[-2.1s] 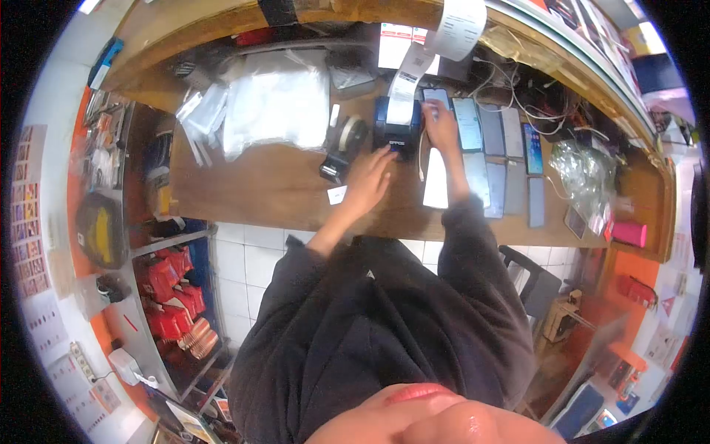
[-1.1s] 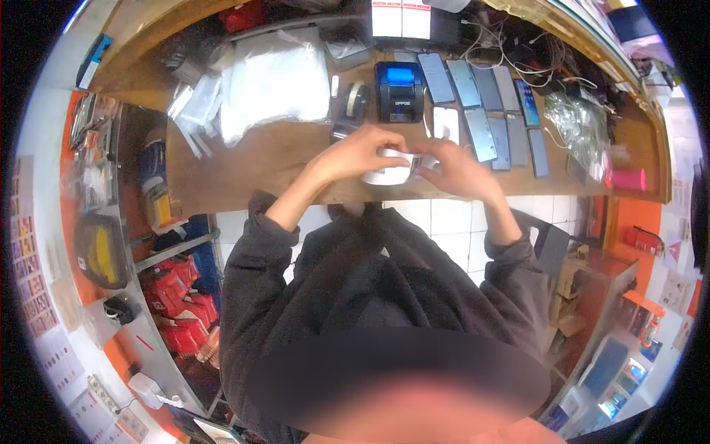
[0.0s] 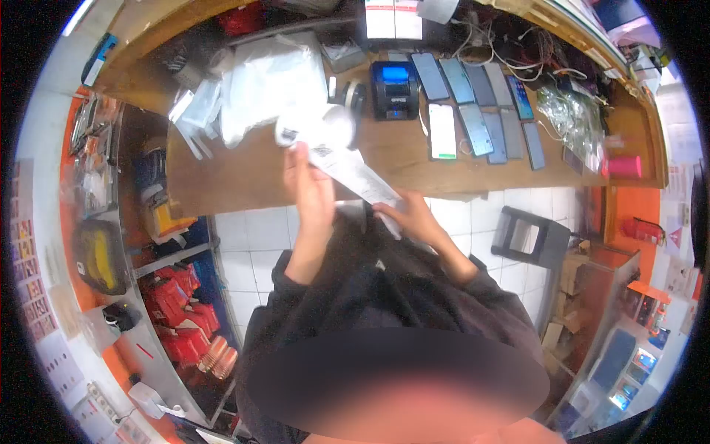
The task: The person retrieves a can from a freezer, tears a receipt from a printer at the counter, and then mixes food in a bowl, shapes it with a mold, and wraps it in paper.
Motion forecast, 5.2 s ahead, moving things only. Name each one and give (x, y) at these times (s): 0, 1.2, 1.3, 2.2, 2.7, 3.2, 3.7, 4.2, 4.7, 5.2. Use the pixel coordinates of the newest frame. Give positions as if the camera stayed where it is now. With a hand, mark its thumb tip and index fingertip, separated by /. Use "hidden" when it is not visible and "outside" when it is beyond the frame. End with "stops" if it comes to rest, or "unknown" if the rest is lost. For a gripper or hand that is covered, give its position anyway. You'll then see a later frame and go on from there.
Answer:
white printed receipt: (342, 164) (337, 175) (310, 234) outside outside outside outside outside stops
left hand: (301, 144)/(303, 138) (310, 190)/(292, 169) (283, 251)/(261, 221) outside outside outside outside outside outside outside
right hand: (381, 200)/(386, 189) outside outside outside outside outside outside outside outside outside

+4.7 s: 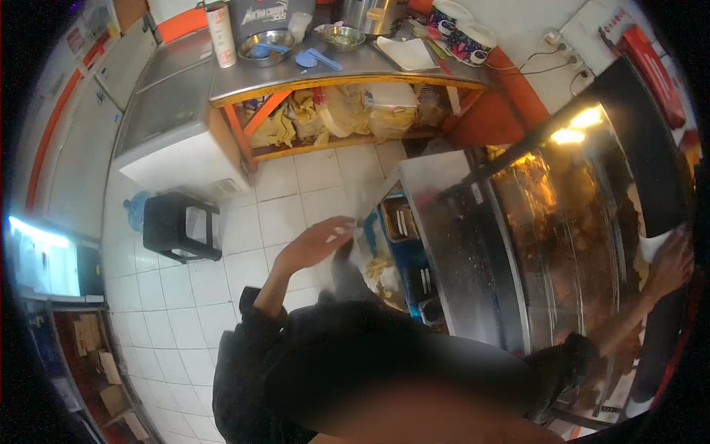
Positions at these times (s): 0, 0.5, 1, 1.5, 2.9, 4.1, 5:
white printed receipt: (653, 246) (653, 204) hidden hidden hidden hidden hidden
left hand: (349, 235)/(353, 221) (357, 103)/(358, 102) (335, 40)/(338, 43) (326, 32)/(331, 33) stops
right hand: (676, 239)/(688, 229) (592, 156)/(600, 146) (432, 31)/(432, 26) (335, 44)/(337, 35) (361, 35)/(357, 37) (357, 30)/(356, 30) (354, 38)/(352, 38)

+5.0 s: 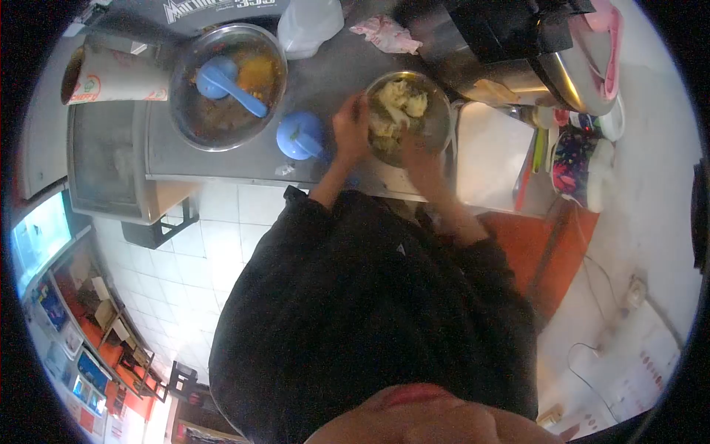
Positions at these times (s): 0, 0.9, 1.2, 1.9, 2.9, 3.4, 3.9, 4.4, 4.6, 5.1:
small steel mixing bowl: (407, 119) (402, 119) (399, 119) (397, 116) (393, 127) (396, 121) (403, 126) (410, 122) stops
white rice paddle: (397, 120) (391, 122) (390, 131) (396, 128) (430, 109) (401, 116) (414, 100) (396, 140) (411, 125) (404, 124)
green seasoned rice: (398, 113) (393, 126) (390, 119) (388, 116) (388, 124) (388, 128) (395, 130) (397, 115) stops
left hand: (366, 100)/(364, 94) (367, 91)/(365, 84) (365, 86)/(365, 77) (364, 85)/(362, 78) (369, 88)/(369, 83) (383, 81)/(386, 73) (383, 84)/(385, 77) (377, 92)/(374, 86) (374, 93)/(372, 87) (375, 99)/(375, 92)
right hand: (412, 149)/(410, 132) (402, 158)/(396, 130) (413, 155)/(405, 137) (422, 158)/(412, 138) (440, 135)/(437, 130) (419, 156)/(411, 124) (434, 97)/(436, 96) (400, 171)/(406, 147) (415, 162)/(414, 139) (420, 155)/(415, 143)

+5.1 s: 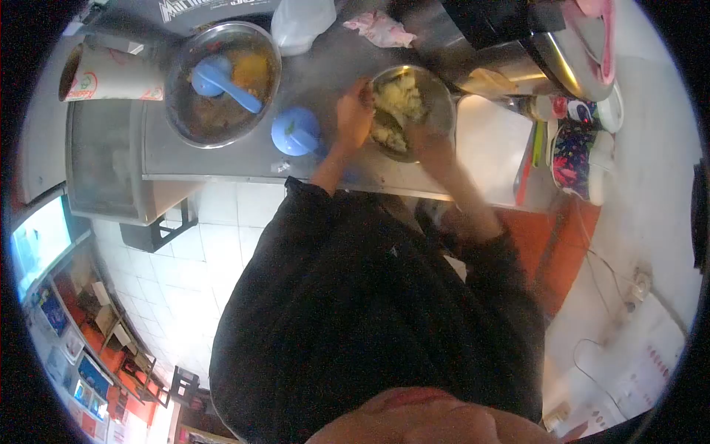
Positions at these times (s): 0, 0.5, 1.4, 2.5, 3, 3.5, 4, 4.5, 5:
white rice paddle: (399, 115) (434, 112) (397, 140) (433, 111) (410, 114) (413, 115) (415, 121) (420, 120) (406, 121)
blue plastic rice mold with handle: (295, 131) (295, 131) (295, 131) (295, 131) (295, 131) (295, 131) (284, 104) (312, 87) (317, 88)
green seasoned rice: (397, 109) (399, 118) (398, 116) (388, 120) (388, 125) (384, 117) (384, 117) (394, 116) (386, 112)
left hand: (370, 92)/(370, 86) (373, 91)/(370, 85) (391, 76)/(391, 71) (383, 81)/(384, 77) (389, 78)/(388, 73) (316, 159)/(309, 159) (341, 132)/(333, 135) (364, 123)/(348, 112) (348, 116)/(335, 106)
right hand: (417, 148)/(411, 136) (440, 134)/(437, 129) (404, 157)/(402, 138) (446, 130)/(447, 126) (415, 150)/(413, 124) (431, 150)/(426, 131) (425, 167)/(422, 140) (437, 153)/(429, 131) (438, 135)/(438, 132)

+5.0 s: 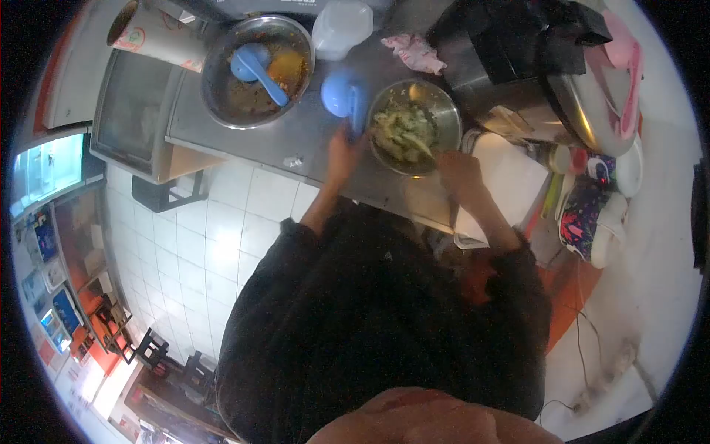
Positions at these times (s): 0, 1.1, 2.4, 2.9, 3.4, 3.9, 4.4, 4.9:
white rice paddle: (419, 144) (426, 129) (424, 132) (460, 149) (441, 124) (461, 138) (434, 119) (425, 128)
blue plastic rice mold with handle: (343, 95) (371, 63) (358, 63) (404, 80) (424, 119) (405, 101) (387, 95) (382, 80)
green seasoned rice: (403, 132) (404, 137) (404, 138) (437, 138) (426, 120) (409, 102) (390, 95) (387, 80)
left hand: (364, 128)/(355, 116) (377, 103)/(374, 94) (362, 99)/(351, 87) (385, 114)/(376, 96) (410, 156)/(397, 139) (393, 129)/(389, 124) (384, 127)/(376, 113) (381, 109)/(378, 95)
right hand: (447, 163)/(448, 161) (440, 170)/(435, 145) (439, 142)/(438, 139) (479, 160)/(473, 153) (452, 165)/(456, 139) (476, 185)/(479, 155) (455, 133)/(449, 121) (439, 137)/(436, 131)

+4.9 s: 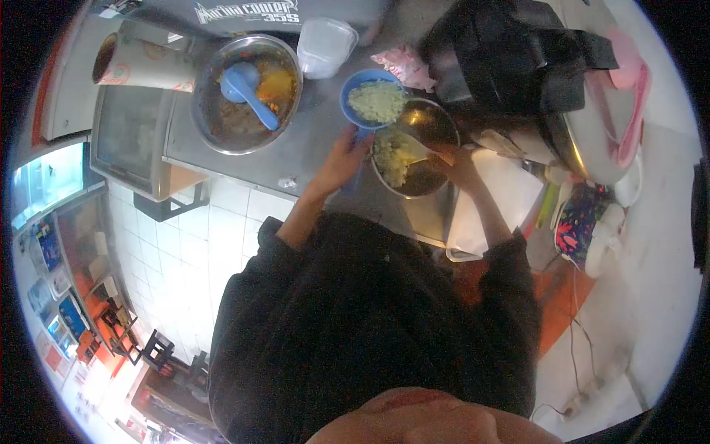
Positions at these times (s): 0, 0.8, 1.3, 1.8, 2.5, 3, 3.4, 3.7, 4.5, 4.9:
white rice paddle: (416, 149) (455, 141) (435, 143) (433, 174) (415, 153) (455, 160) (431, 151) (434, 170) (418, 176) (425, 174)
blue plastic rice mold with handle: (373, 100) (412, 130) (408, 130) (388, 92) (374, 92) (404, 133) (412, 143) (407, 139) (406, 139) (508, 219)
green seasoned rice: (377, 101) (423, 131) (414, 131) (389, 92) (377, 92) (423, 135) (421, 143) (415, 139) (408, 137) (511, 218)
left hand: (370, 137)/(367, 119) (386, 159)/(370, 143) (396, 160)/(391, 156) (376, 124)/(373, 114) (366, 126)/(363, 108) (376, 160)/(366, 148) (387, 174)/(378, 155) (392, 172)/(381, 155) (392, 175)/(386, 163) (489, 238)/(484, 228)
right hand: (430, 158)/(428, 150) (462, 163)/(467, 148) (444, 194)/(444, 164) (454, 187)/(455, 181) (425, 172)/(429, 160) (460, 188)/(462, 172) (431, 199)/(435, 167) (427, 204)/(437, 178) (424, 186)/(430, 168) (487, 235)/(481, 224)

